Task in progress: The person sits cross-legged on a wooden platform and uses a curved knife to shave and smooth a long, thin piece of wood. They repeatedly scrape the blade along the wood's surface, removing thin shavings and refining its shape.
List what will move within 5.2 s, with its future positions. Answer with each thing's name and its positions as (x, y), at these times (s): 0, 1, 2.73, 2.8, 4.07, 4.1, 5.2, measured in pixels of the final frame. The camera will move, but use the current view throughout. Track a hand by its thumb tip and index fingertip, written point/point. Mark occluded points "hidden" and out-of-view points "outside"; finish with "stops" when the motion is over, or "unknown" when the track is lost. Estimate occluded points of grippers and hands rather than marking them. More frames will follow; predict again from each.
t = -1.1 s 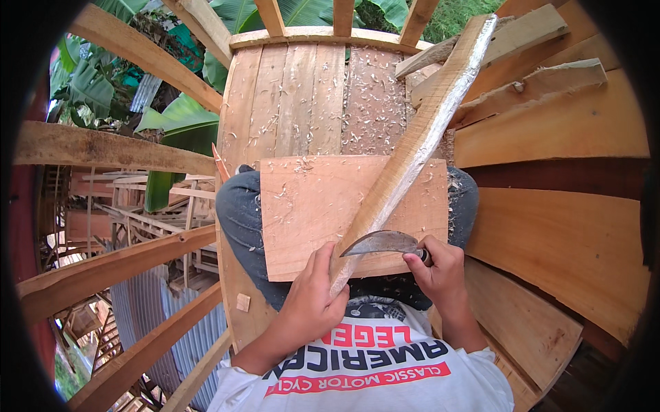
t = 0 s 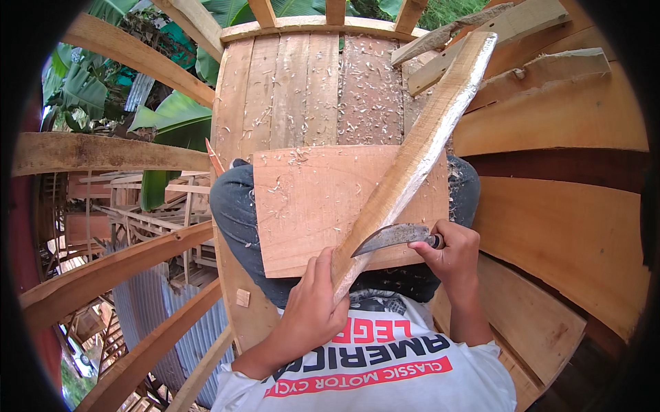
long thin wooden slat: (412, 165) (398, 159) (396, 155) (399, 151) (396, 157) stops
curved knife: (401, 234) (404, 213) (381, 244) (414, 185) (404, 210) (389, 239) (472, 174)
left hand: (342, 292)/(328, 248) (335, 298)/(323, 254) (334, 302)/(327, 257) (336, 302)/(327, 259) (331, 305)/(329, 260) (331, 306)/(332, 259) (333, 311)/(343, 268)
right hand: (404, 246)/(439, 242) (402, 222)/(445, 214) (414, 261)/(414, 239) (420, 247)/(423, 226) (423, 257)/(422, 235) (418, 269)/(415, 247) (465, 220)/(468, 201)

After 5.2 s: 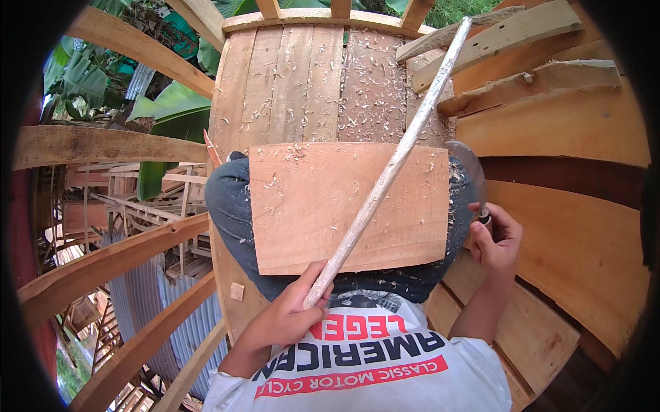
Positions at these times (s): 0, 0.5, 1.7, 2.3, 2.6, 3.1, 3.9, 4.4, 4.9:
long thin wooden slat: (398, 159) (403, 155) (398, 158) (402, 157) (408, 160) (381, 151) (396, 153) (401, 162) (399, 160)
curved knife: (475, 177) (383, 234) (385, 228) (419, 190) (380, 228) (383, 207) (363, 225) (395, 204) (379, 229)
left hand: (327, 311)/(338, 267) (327, 309)/(337, 262) (326, 306)/(336, 261) (325, 306)/(336, 261) (330, 304)/(340, 257) (324, 299)/(330, 254) (331, 297)/(334, 249) (331, 302)/(335, 256) (330, 302)/(336, 256)
right hand: (466, 224)/(469, 205) (408, 265)/(408, 242) (412, 258)/(413, 236) (433, 238)/(439, 216) (406, 263)/(408, 240) (402, 252)/(404, 231) (395, 260)/(398, 236) (415, 244)/(420, 225) (413, 250)/(418, 230)

